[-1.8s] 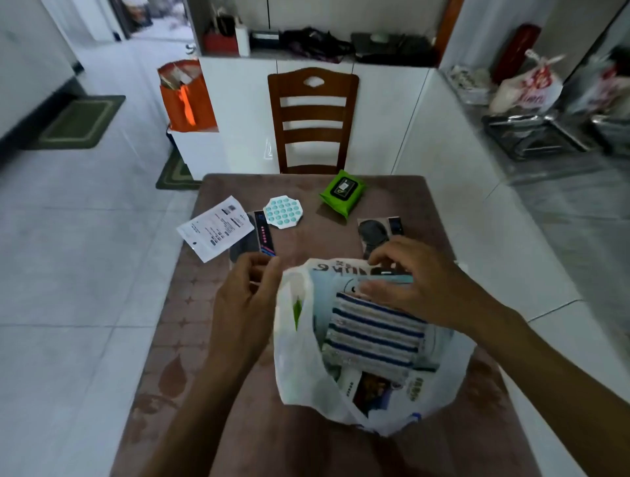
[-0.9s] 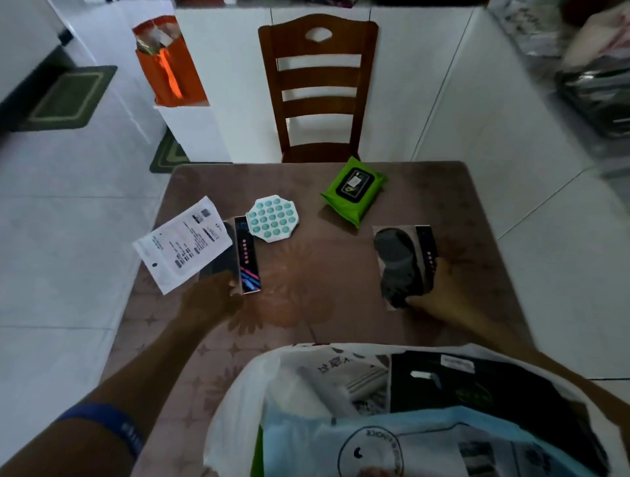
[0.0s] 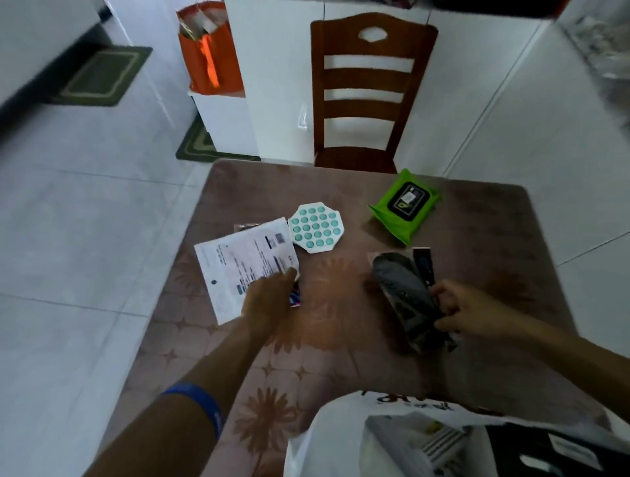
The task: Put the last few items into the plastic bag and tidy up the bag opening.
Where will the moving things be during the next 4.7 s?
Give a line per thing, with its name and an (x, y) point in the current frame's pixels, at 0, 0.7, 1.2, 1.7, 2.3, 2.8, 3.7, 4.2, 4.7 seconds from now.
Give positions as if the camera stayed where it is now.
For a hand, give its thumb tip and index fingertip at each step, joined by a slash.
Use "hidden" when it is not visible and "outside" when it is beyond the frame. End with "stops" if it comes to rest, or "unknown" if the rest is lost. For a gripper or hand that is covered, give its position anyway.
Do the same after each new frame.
white plastic shopping bag: (433, 443) (433, 443) (433, 443) (433, 443) (433, 443) (433, 443) (433, 443) (420, 456) (427, 456)
black eye mask in clear packet: (411, 298) (297, 289) (271, 232) hidden hidden hidden hidden outside outside
black eye mask in clear packet: (271, 270) (259, 252) (326, 213) hidden hidden hidden hidden outside outside
white flat packet with printed label: (247, 268) (299, 334) (326, 338) outside outside outside outside outside hidden
left hand: (290, 285)/(290, 270) (275, 287)/(271, 282) (303, 254)/(290, 227) outside/(588, 415) unknown
right hand: (437, 328)/(430, 300) (319, 317)/(318, 286) (322, 293)/(333, 237) outside unknown

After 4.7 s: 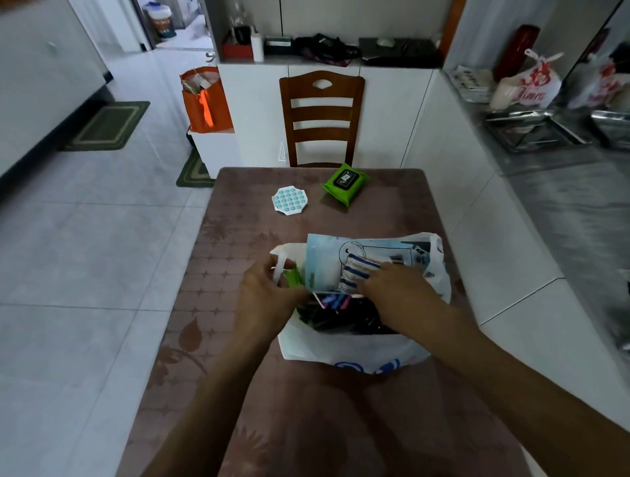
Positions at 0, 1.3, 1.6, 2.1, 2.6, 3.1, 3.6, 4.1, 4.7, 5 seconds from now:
black eye mask in clear packet: (343, 313) (361, 296) (361, 296) (351, 308) (353, 285) stops
white octagonal box with teal dots: (289, 200) (289, 200) (289, 200) (289, 200) (289, 200) (289, 200) (289, 200) (290, 195) (300, 216) (296, 162)
green wet wipes pack: (345, 183) (345, 183) (345, 183) (345, 183) (345, 183) (345, 183) (345, 183) (342, 179) (343, 211) (361, 172)
light blue flat packet with barcode: (362, 258) (381, 255) (384, 294) stops
left hand: (306, 287)/(298, 264) (295, 238)/(298, 235) (303, 240)/(303, 231) (306, 248)/(311, 233) (294, 244)/(304, 238) (272, 214)/(286, 241) (290, 205)/(285, 185) (311, 207)/(295, 190) (309, 233)/(301, 220) (306, 173)/(296, 164)
right hand: (370, 299)/(353, 285) (439, 240)/(443, 234) (390, 253)/(411, 204) (337, 305)/(335, 285) (310, 290)/(312, 247) (316, 260)/(321, 221) (329, 194)/(332, 167) (326, 192)/(340, 167) (340, 218)/(346, 204) (372, 173)/(368, 175)

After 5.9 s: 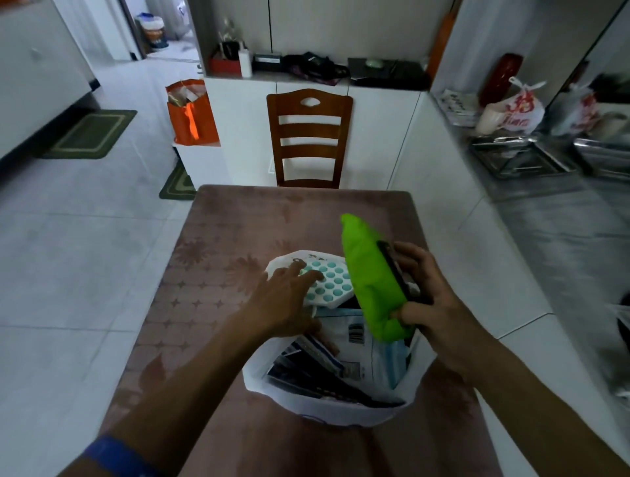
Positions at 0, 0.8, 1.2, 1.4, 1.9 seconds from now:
white plastic shopping bag: (340, 349) (337, 348) (332, 328) stops
white octagonal box with teal dots: (326, 281) (312, 289) (312, 289) (312, 289) (310, 274)
green wet wipes pack: (375, 278) (369, 373) stops
left hand: (320, 320)/(322, 272) (257, 284)/(273, 282) (244, 246)/(258, 257) (250, 264)/(250, 275) (262, 251)/(273, 262)
right hand: (398, 317)/(389, 250) (410, 313)/(433, 271) (431, 250)/(419, 256) (415, 270)/(406, 265) (321, 251)/(335, 235)

